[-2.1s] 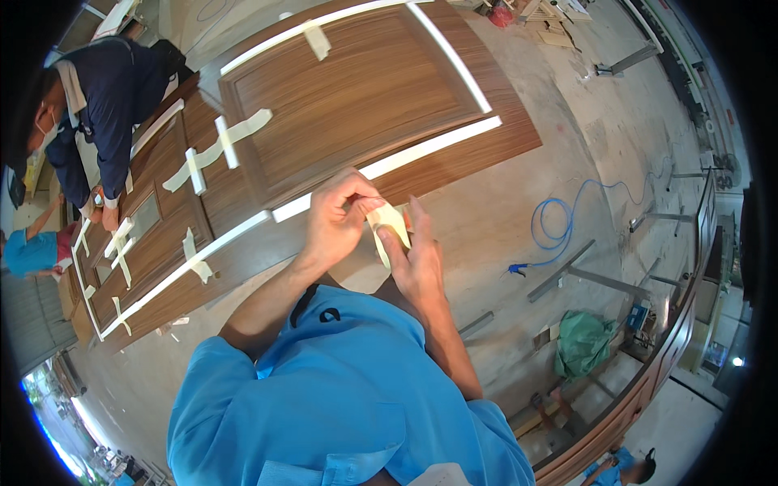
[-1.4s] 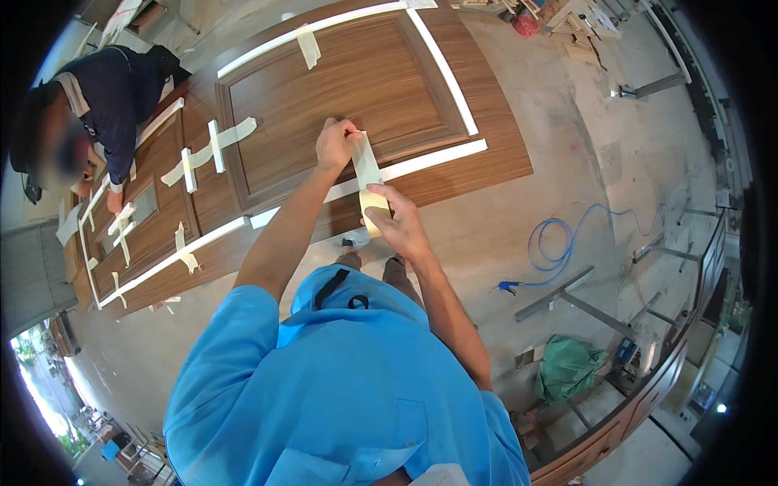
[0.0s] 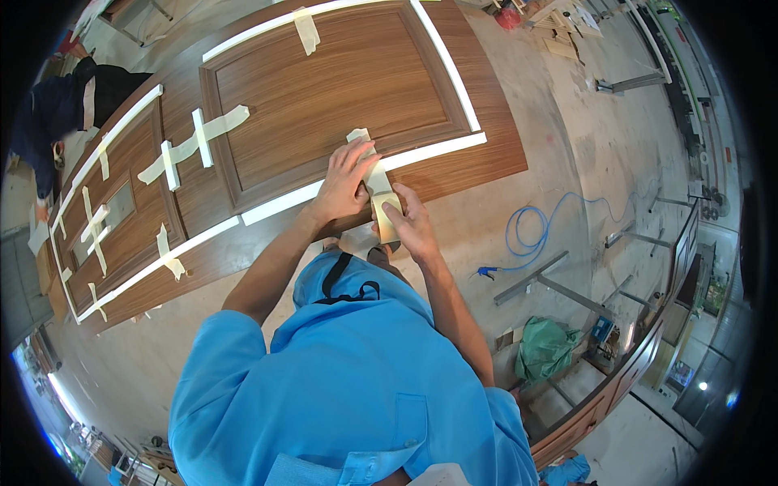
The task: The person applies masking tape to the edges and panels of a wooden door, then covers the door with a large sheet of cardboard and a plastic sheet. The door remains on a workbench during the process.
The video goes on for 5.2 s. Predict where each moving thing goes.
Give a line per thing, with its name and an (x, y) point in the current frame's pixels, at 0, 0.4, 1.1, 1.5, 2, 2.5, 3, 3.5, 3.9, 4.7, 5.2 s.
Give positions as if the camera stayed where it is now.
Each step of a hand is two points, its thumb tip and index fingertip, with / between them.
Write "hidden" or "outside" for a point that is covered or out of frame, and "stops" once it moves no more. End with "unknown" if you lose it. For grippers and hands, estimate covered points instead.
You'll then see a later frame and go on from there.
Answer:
roll of masking tape: (387, 217) (386, 222) (401, 182) (373, 125) (390, 187) (389, 205) (387, 210) (406, 209) (400, 209) (396, 214) (383, 217)
left hand: (358, 185)/(379, 157) (361, 178)/(371, 145) (343, 163)/(348, 132) (353, 153)/(329, 124) (342, 154)/(341, 130) (366, 154)/(364, 139) (374, 179)/(387, 162) (384, 187)/(386, 178) (382, 186)/(388, 177) (382, 191)/(385, 185) (371, 191)/(378, 185)
right hand: (386, 203)/(393, 185) (382, 209)/(385, 193) (411, 155)/(406, 137) (380, 100)/(376, 90) (383, 160)/(381, 152) (384, 184)/(386, 175) (383, 183)/(382, 190) (403, 180)/(401, 185) (400, 181)/(398, 187) (394, 185)/(397, 193) (377, 183)/(381, 193)

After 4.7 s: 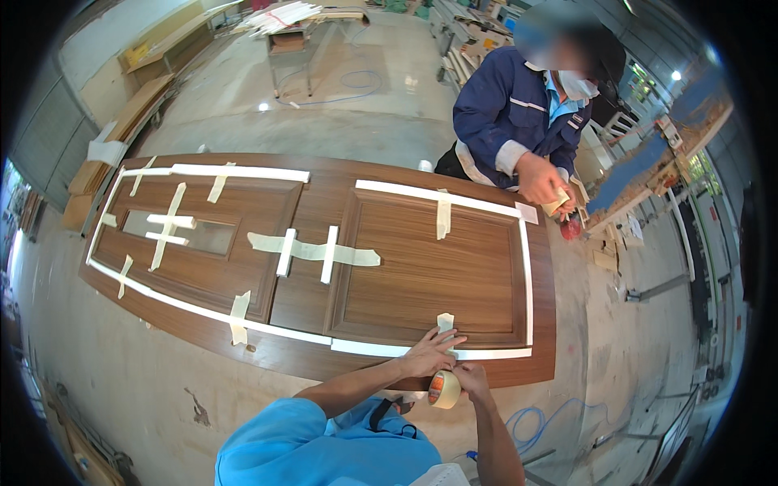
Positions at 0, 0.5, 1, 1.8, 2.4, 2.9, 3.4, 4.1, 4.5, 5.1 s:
roll of masking tape: (444, 389) (435, 388) (425, 395) (436, 464) (427, 472) (425, 473) (426, 473) (441, 472) (512, 443) (575, 455)
left hand: (444, 369)/(449, 365) (437, 366)/(444, 364) (439, 364)/(440, 363) (442, 360)/(454, 326) (428, 362)/(448, 323) (426, 348)/(435, 316) (460, 324)/(465, 295) (461, 443)/(464, 436) (506, 448)/(499, 444) (570, 462)/(566, 460)
right hand: (452, 367)/(450, 373) (441, 361)/(439, 369) (432, 380)/(431, 387) (444, 450)/(439, 451) (432, 460)/(427, 462) (432, 463)/(428, 463) (439, 463)/(433, 464) (457, 461)/(454, 463) (529, 434)/(524, 432) (581, 453)/(580, 449)

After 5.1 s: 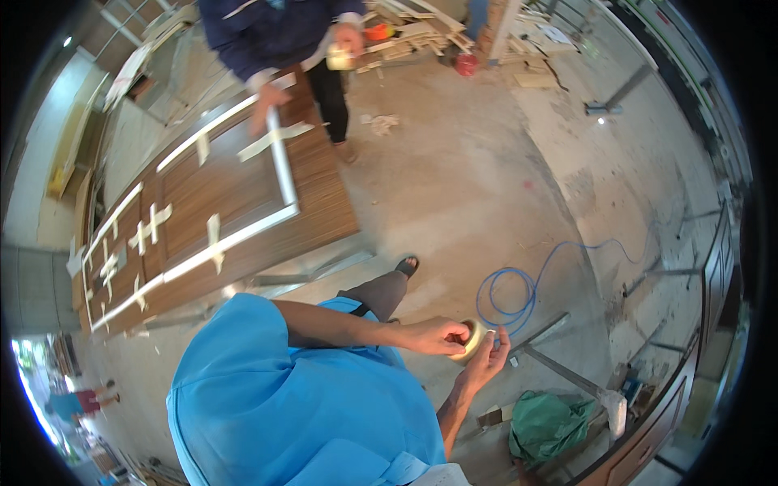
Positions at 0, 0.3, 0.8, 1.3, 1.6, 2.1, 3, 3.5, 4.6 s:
roll of masking tape: (468, 341) (541, 267) (546, 115) (509, 52) (473, 35) (392, 20) (375, 24) (375, 24) hidden
left hand: (463, 353)/(460, 349) (530, 283)/(529, 280) (535, 121)/(536, 122) (400, 162)/(403, 167) (419, 153)/(422, 155) (405, 125)/(405, 129) (497, 72)/(499, 78) (515, 71)/(512, 74) (475, 183)/(473, 185)
right hand: (492, 337)/(498, 327) (552, 268)/(560, 265) (543, 133)/(545, 132) (517, 61)/(518, 60) (479, 42)/(478, 41) (397, 21)/(394, 22) (417, 40)/(421, 41) (424, 31)/(427, 32) (441, 227)/(445, 230)

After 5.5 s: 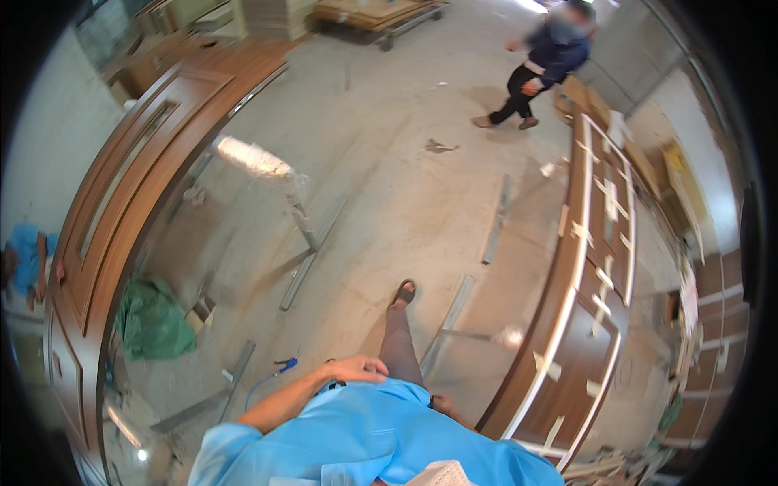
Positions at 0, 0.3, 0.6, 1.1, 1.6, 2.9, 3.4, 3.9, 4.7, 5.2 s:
left hand: (381, 381)/(383, 378) (348, 277)/(346, 280) (349, 234)/(349, 239) (358, 151)/(361, 154) (345, 123)/(351, 130) unknown
right hand: (428, 397)/(425, 399) (440, 345)/(439, 345) (478, 220)/(474, 223) (465, 179)/(463, 183) (442, 118)/(439, 120) (398, 76)/(398, 81) (389, 73)/(391, 77) (391, 82)/(392, 85) (401, 94)/(402, 97) (407, 90)/(406, 93)

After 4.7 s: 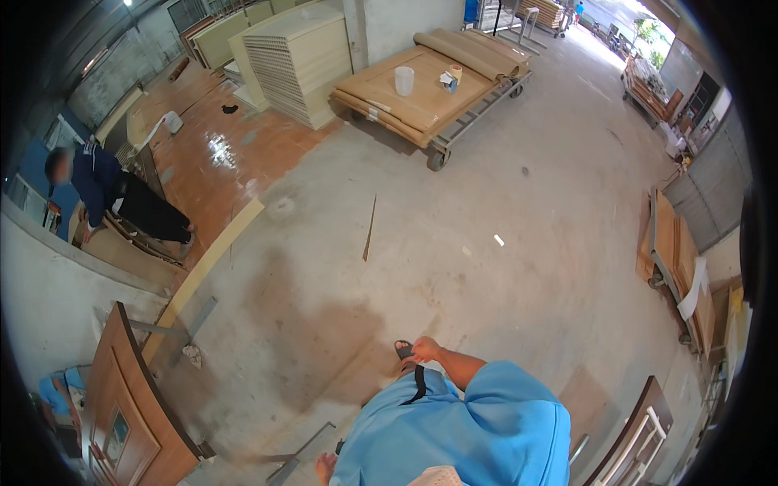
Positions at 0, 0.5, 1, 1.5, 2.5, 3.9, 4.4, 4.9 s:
left hand: (326, 449)/(330, 447) (308, 406)/(310, 405) (317, 403)/(320, 403) (333, 427)/(337, 426) (338, 437)/(341, 435) (338, 435)/(342, 434) stops
right hand: (411, 351)/(412, 356) (425, 336)/(424, 339) (446, 325)/(444, 328) (423, 320)/(422, 321) (417, 333)/(416, 336) stops

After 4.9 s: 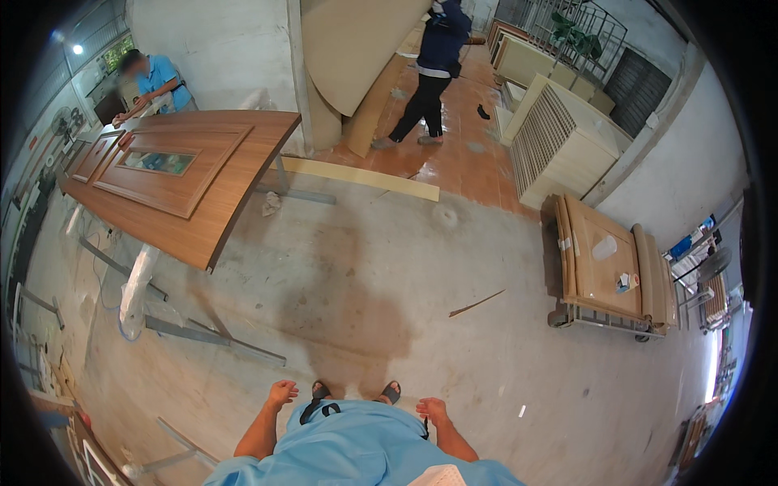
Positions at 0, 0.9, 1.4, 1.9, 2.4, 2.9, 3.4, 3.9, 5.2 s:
left hand: (293, 383)/(295, 384) (260, 360)/(264, 358) (236, 403)/(239, 400) (242, 472)/(244, 468) outside outside outside (179, 467)/(180, 467) (216, 355)/(213, 326)
right hand: (423, 400)/(419, 400) (266, 414)/(260, 406) (251, 463)/(243, 453) outside outside outside (105, 440)/(107, 448) (91, 422)/(96, 432) (115, 412)/(117, 412)

